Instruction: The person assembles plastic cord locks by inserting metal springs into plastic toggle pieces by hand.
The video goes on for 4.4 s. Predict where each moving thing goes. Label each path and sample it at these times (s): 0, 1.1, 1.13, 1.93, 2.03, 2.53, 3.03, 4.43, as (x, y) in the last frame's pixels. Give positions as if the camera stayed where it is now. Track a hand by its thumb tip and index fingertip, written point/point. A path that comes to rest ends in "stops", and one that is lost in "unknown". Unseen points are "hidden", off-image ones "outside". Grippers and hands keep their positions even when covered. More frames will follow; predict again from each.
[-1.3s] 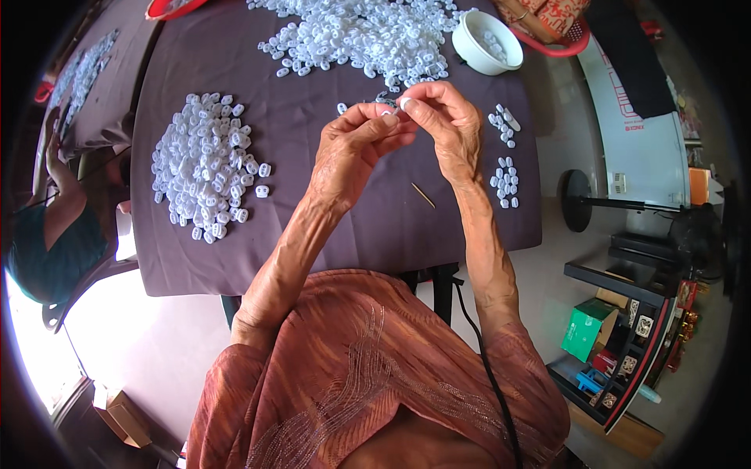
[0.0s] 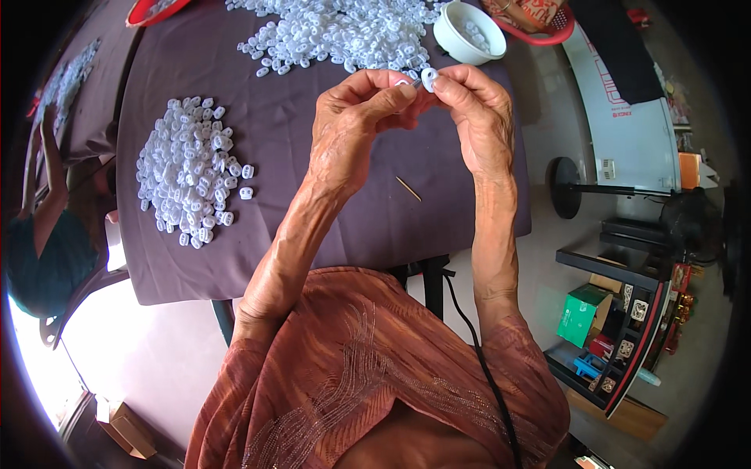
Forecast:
white plastic cord lock body: (429, 79) (426, 76) (426, 75) (409, 79) (403, 77) (404, 91) (407, 96) (412, 106)
left hand: (405, 85)/(409, 87) (412, 89)/(413, 89) (412, 89)/(412, 89) (406, 87)/(406, 90) (392, 80)/(399, 87) (384, 73)/(400, 90) (392, 85)/(401, 95) (396, 94)/(406, 103)
right hand: (439, 83)/(429, 83) (435, 79)/(430, 81) (435, 79)/(430, 81) (414, 87)/(415, 90) (407, 90)/(409, 83) (402, 103)/(411, 77) (401, 108)/(407, 84) (403, 115)/(411, 95)

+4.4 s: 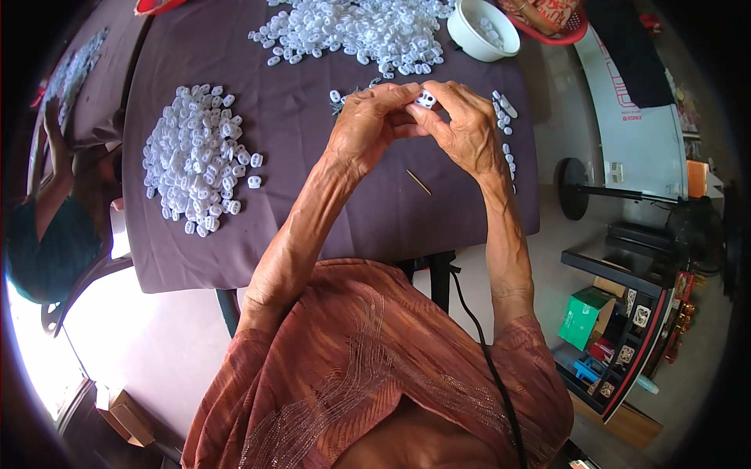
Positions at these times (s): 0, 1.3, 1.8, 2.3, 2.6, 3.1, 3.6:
small white plastic toggle piece: hidden hidden hidden hidden hidden (391, 80) (387, 141)
left hand: (410, 86)/(420, 96) (413, 95)/(421, 104) (412, 92)/(420, 100) (239, 106)/(238, 102) (195, 154)/(190, 147) (274, 128)/(269, 119) (375, 146)/(372, 139)
right hand: (416, 108)/(426, 88) (417, 115)/(428, 97) (415, 121)/(426, 98) (412, 116)/(413, 105) (401, 83)/(399, 78) (393, 79)/(397, 77) (395, 138)/(396, 134)

